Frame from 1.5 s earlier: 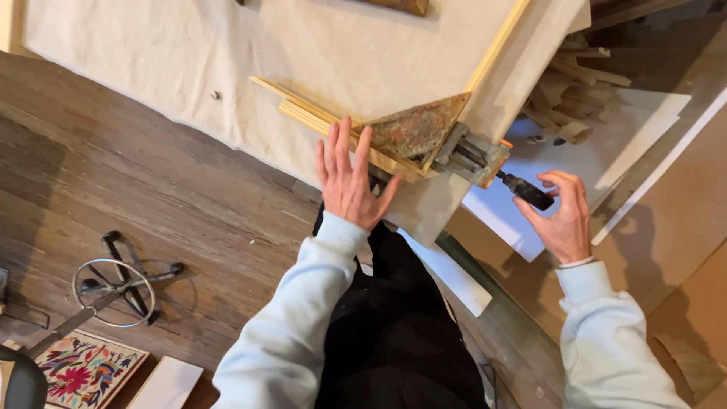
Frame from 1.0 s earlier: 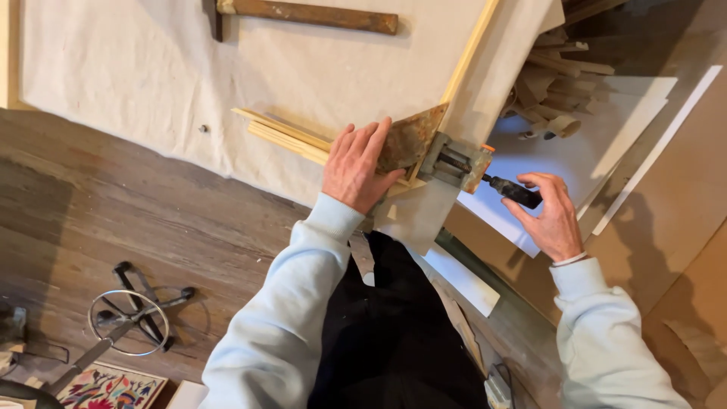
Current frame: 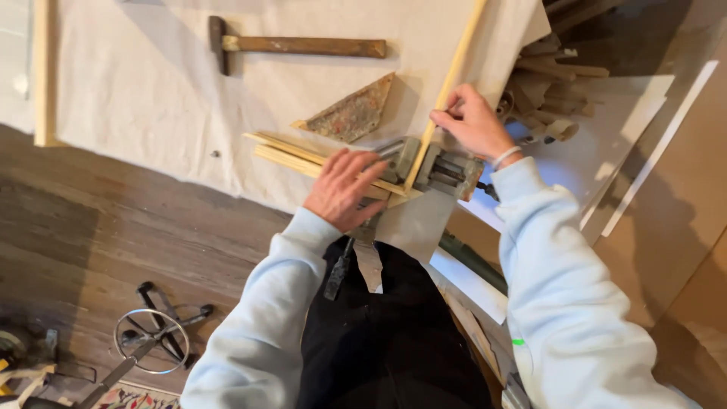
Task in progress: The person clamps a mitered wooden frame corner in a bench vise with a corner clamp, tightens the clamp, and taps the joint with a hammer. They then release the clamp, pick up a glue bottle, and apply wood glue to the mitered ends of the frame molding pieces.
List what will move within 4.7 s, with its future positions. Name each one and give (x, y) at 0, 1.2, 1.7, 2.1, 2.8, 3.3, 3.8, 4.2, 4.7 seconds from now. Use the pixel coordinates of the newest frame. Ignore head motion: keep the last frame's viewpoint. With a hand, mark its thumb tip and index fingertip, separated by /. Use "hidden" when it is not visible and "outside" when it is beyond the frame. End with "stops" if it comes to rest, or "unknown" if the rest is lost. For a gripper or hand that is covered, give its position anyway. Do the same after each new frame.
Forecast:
L-shaped wooden frame piece: (406, 191) outside outside outside outside outside outside outside outside
left hand: (383, 202)/(381, 161) outside outside outside outside outside outside outside outside
right hand: (434, 118)/(449, 109) outside outside outside (88, 318)/(77, 319) outside outside (30, 8)/outside outside

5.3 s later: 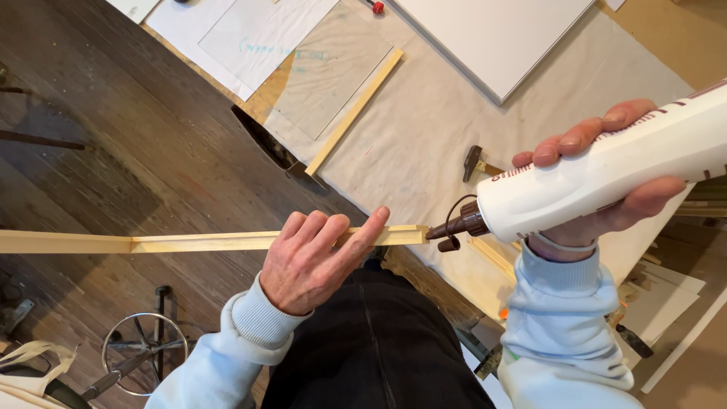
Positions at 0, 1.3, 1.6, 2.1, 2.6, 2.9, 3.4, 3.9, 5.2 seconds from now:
L-shaped wooden frame piece: (132, 244) (170, 249) (259, 230) (272, 224) (276, 222) (276, 222) (273, 221) (268, 223) (173, 287)
white glue bottle with brown cap: (608, 165) (619, 118) (465, 47) (245, 5) outside outside outside outside (451, 82)
left hand: (362, 237)/(384, 205) (374, 236)/(396, 203) (419, 227)/(438, 206) (425, 238)/(431, 233) (429, 237)/(431, 232) (429, 238)/(431, 235) (428, 236)/(431, 232) (424, 229)/(442, 212) (346, 243)/(349, 208)
right hand: (676, 193)/(609, 142) outside/(689, 46) (593, 6)/outside outside outside outside outside outside (395, 145)/(379, 134)

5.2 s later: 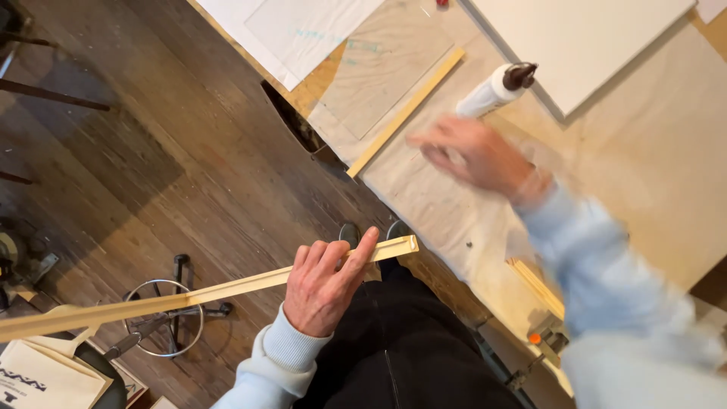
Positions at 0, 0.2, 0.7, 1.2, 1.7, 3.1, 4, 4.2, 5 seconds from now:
L-shaped wooden frame piece: (187, 299) (201, 278) (216, 256) (213, 258) (212, 258) (216, 255) (216, 254) (218, 254) (221, 258)
left hand: (366, 261)/(373, 228) (375, 260)/(385, 223) (389, 261)/(408, 225) (390, 267)/(411, 233) (390, 272)/(410, 236) (394, 269)/(415, 234) (395, 269)/(416, 237) (395, 272)/(417, 238) (400, 273)/(418, 241)
right hand: (426, 157)/(409, 144) (476, 247)/(447, 232) (483, 271)/(458, 257) (497, 272)/(473, 257) (494, 269)/(470, 251) (501, 276)/(470, 254) (504, 292)/(474, 273) (508, 286)/(474, 273) (515, 285)/(484, 260)

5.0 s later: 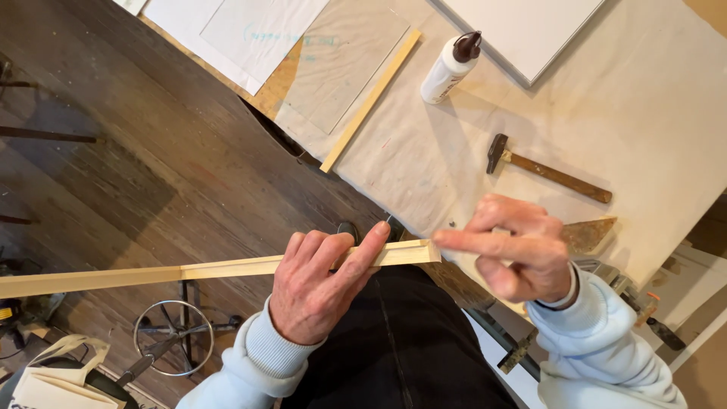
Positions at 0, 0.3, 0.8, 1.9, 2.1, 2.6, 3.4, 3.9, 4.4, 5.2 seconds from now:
L-shaped wooden frame piece: (182, 273) (182, 270) (179, 271) (183, 270) (185, 269) (186, 274) (233, 293) (371, 217) (411, 173) (422, 186)
left hand: (375, 260)/(382, 225) (372, 261)/(382, 223) (371, 262)/(382, 223) (373, 262)/(385, 224) (374, 262)/(386, 223) (374, 264)/(386, 227) (156, 394)/(160, 360) (154, 265)/(175, 223) (320, 218)/(330, 213) (425, 193)/(425, 179)
right hand: (491, 253)/(452, 233) (488, 251)/(448, 231) (480, 255)/(438, 232) (484, 256)/(440, 235) (485, 258)/(441, 237) (494, 268)/(454, 245) (406, 194)/(409, 146) (459, 177)/(497, 113) (442, 185)/(473, 131) (455, 199)/(481, 145)

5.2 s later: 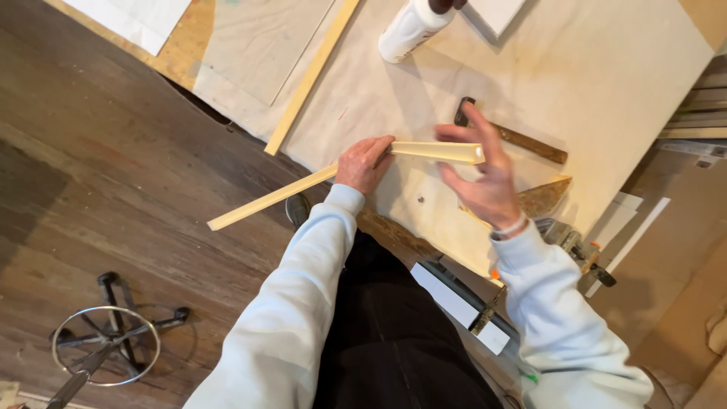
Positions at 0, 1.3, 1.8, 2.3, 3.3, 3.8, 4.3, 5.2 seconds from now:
right hand: (435, 166)/(467, 103) (533, 170)/(491, 157) (519, 182)/(486, 162) (502, 193)/(469, 172) (498, 205)/(471, 169) (510, 199)/(481, 160) (512, 197)/(486, 150) (512, 201)/(488, 150)

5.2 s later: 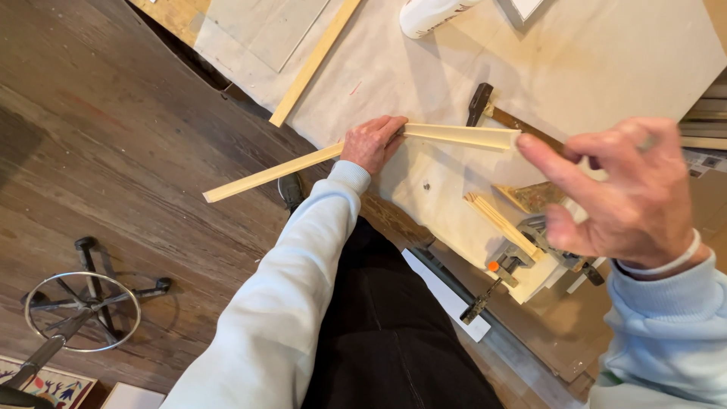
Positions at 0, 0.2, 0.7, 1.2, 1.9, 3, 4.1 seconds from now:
L-shaped wooden frame piece: (407, 130) (407, 128) (407, 130) (406, 130) (405, 130) (402, 133) (347, 146)
left hand: (401, 137)/(405, 121) (401, 136)/(404, 121) (402, 137)/(405, 123) (400, 136)/(403, 122) (400, 138)/(403, 123) (398, 141)/(404, 124) (390, 150)/(403, 141)
right hand: (548, 198)/(529, 140) (554, 204)/(532, 150) (535, 211)/(512, 161) (536, 206)/(517, 153) (546, 198)/(527, 146) (553, 242)/(503, 214) (451, 260)/(449, 235)

